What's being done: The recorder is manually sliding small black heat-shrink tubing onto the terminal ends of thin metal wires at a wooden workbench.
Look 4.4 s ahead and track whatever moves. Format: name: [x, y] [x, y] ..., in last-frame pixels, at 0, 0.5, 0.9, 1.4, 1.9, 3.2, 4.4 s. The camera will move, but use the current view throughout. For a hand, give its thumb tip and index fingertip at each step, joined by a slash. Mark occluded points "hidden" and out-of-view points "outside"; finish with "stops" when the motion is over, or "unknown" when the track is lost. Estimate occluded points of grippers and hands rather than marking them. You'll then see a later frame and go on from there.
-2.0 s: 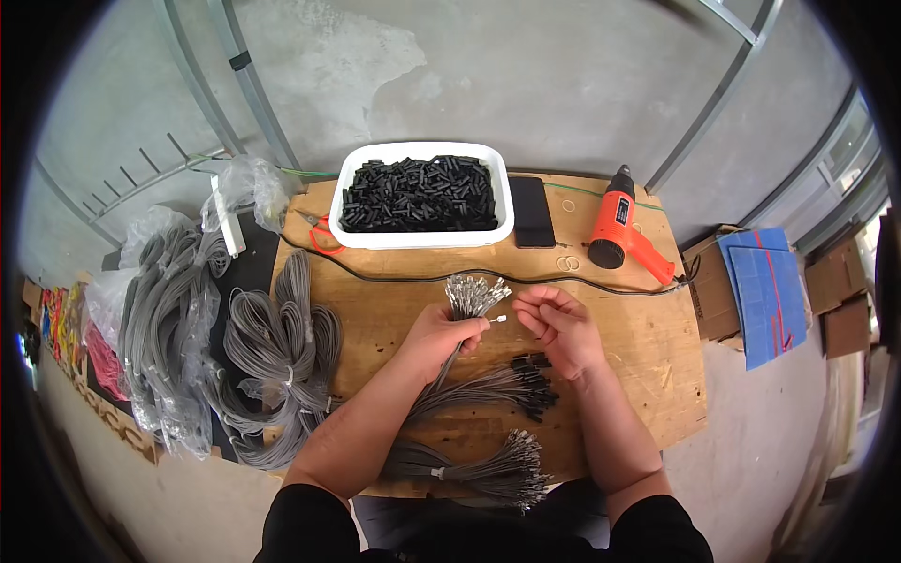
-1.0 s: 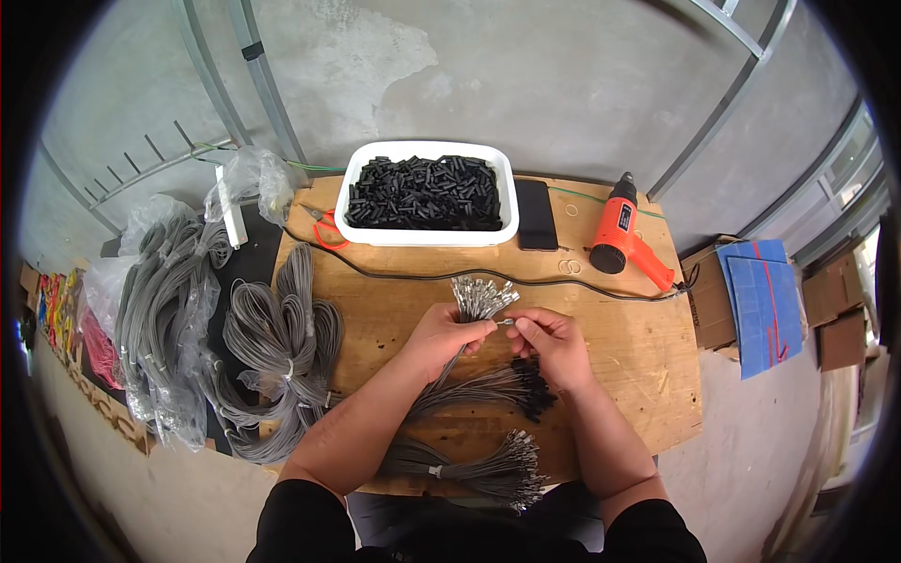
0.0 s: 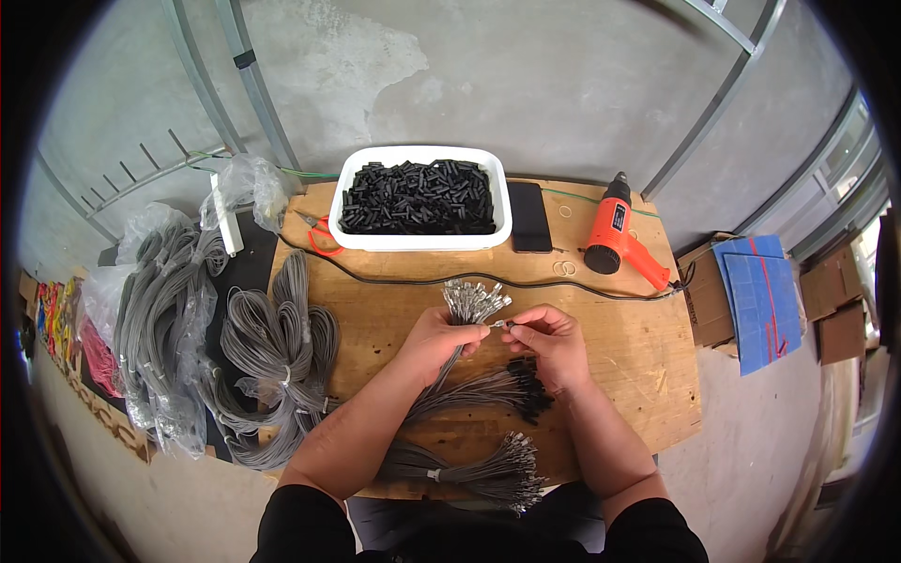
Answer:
right hand: [517, 328]/[515, 320] [516, 328]/[517, 320] [516, 329]/[515, 321] [513, 329]/[510, 319] [533, 314]/[520, 316] [498, 364]/[496, 359] [485, 330]/[491, 329]

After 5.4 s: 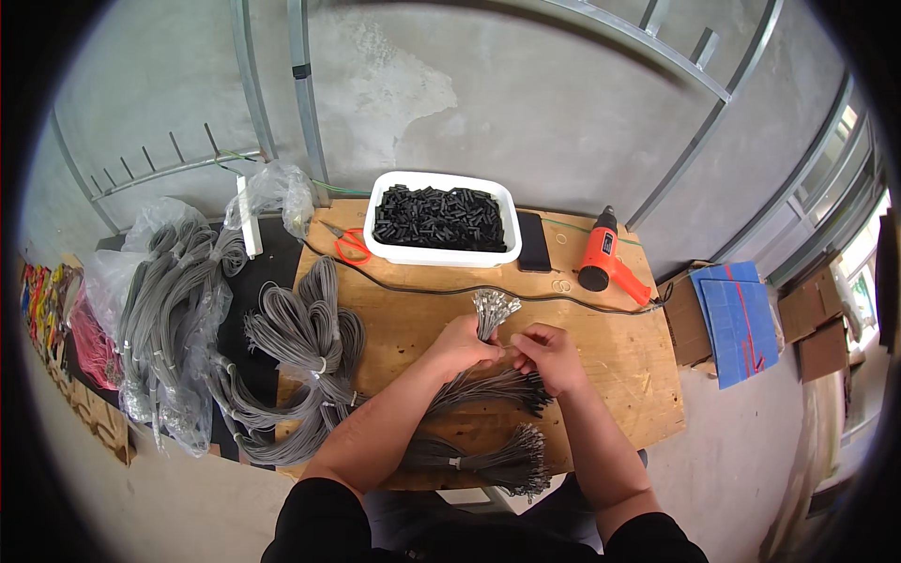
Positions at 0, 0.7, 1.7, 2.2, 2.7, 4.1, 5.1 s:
bundle of grey wires with metal terminals: [490, 318] [504, 326] [507, 324] [508, 324] [508, 324] [493, 321] [487, 326]
handful of black heat-shrink tubes: hidden hidden hidden [479, 203] [491, 200] [556, 339] [543, 337]
right hand: [515, 341]/[515, 343] [505, 252]/[506, 239] [444, 228]/[442, 220] [473, 184]/[472, 185] [489, 181]/[481, 178] [547, 322]/[538, 313] [525, 337]/[525, 332]

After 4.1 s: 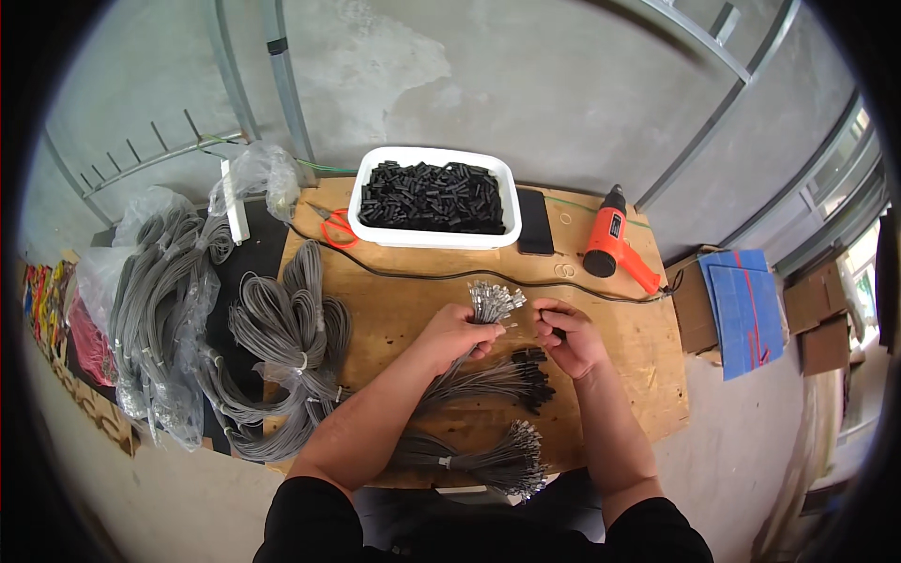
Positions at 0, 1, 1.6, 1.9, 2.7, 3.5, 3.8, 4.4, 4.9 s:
bundle of grey wires with metal terminals: [489, 310] [482, 316] [487, 317] [487, 317] [487, 322] [493, 325] [498, 329] [495, 324] [485, 322]
handful of black heat-shrink tubes: [556, 331] [543, 328] [545, 330] [545, 333] [542, 351] [552, 331] stops
left hand: [503, 330]/[496, 333] [495, 337]/[492, 333] [499, 337]/[493, 342] [499, 338]/[494, 342] [495, 344]/[493, 344] [501, 347]/[502, 346] [504, 352]/[504, 351] [501, 342]/[502, 346] [497, 339]/[496, 333]
right hand: [548, 311]/[538, 301] [523, 328]/[523, 322] [523, 331]/[521, 325] [522, 334]/[520, 328] [531, 326]/[525, 331] [534, 340]/[528, 336] [518, 333]/[516, 333] [529, 324]/[528, 322] [527, 324]/[531, 327]

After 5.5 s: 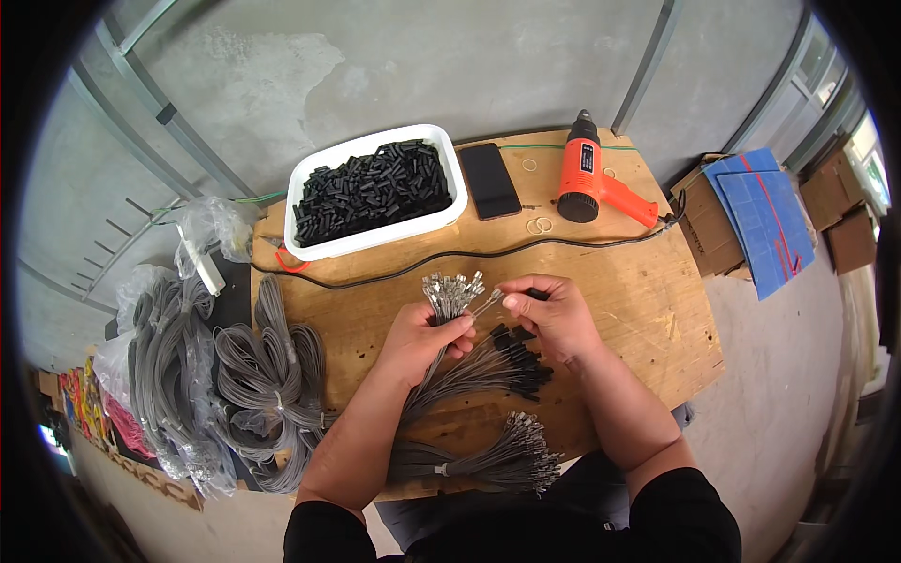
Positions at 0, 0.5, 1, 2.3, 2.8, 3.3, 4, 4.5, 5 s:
handful of black heat-shrink tubes: [535, 296] [532, 301] [523, 309] [530, 316] [528, 320] [528, 303] [529, 304] [529, 314] [526, 320]
right hand: [507, 295]/[504, 293] [502, 303]/[502, 303] [498, 312]/[496, 312] [520, 286]/[507, 281] [511, 297]/[501, 295] [501, 306]/[500, 297] [501, 305]/[498, 298] [514, 291]/[508, 291] [512, 293]/[507, 300]

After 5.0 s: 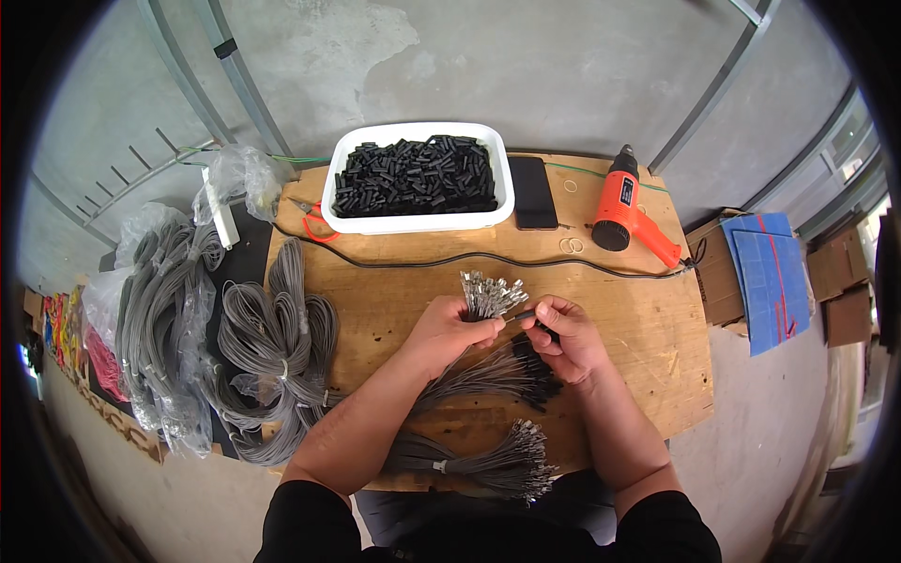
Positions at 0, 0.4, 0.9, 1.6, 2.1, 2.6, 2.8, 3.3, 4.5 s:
handful of black heat-shrink tubes: [549, 332] [568, 322] [571, 311] [561, 317] [555, 328] [551, 314] [552, 314] [554, 318] [555, 326]
right hand: [541, 304]/[534, 310] [553, 300]/[545, 299] [544, 310]/[547, 312] [558, 294]/[540, 283] [539, 310]/[531, 299] [529, 315]/[529, 308] [529, 314]/[529, 308] [527, 319]/[525, 310] [548, 300]/[536, 303]

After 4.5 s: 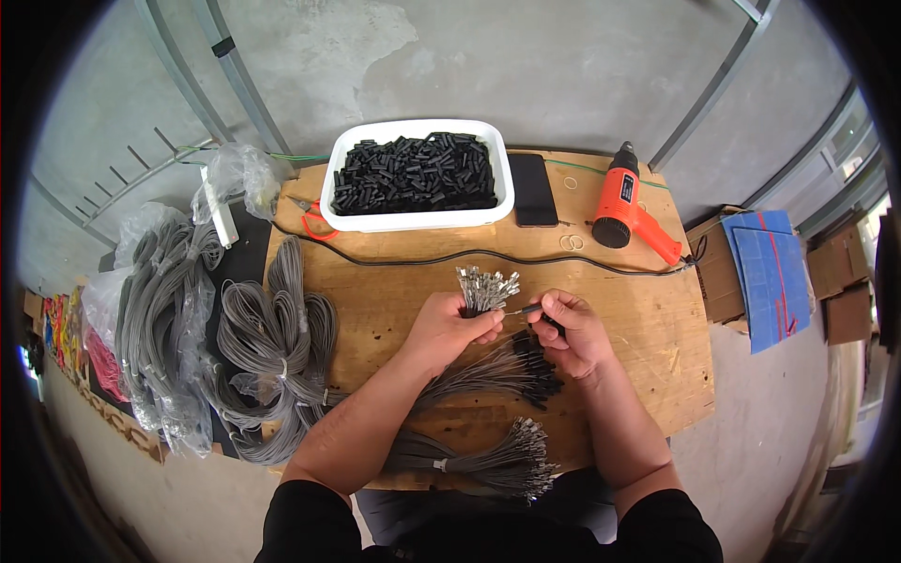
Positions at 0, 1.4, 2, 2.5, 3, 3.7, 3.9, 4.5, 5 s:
bundle of grey wires with metal terminals: [481, 297] [493, 311] [492, 309] [491, 306] [482, 302] [478, 296] [480, 296] stops
left hand: [500, 312]/[499, 318] [506, 339]/[503, 330] [504, 328]/[505, 330] [502, 325]/[504, 332] [501, 326]/[499, 324] [496, 315]/[492, 319] stops
right hand: [547, 297]/[535, 301] [524, 314]/[523, 314] [531, 309]/[530, 305] [534, 311]/[527, 306] [532, 309]/[531, 319] [564, 289]/[547, 279] [563, 287]/[552, 283] [536, 307]/[531, 300] [532, 307]/[525, 297]

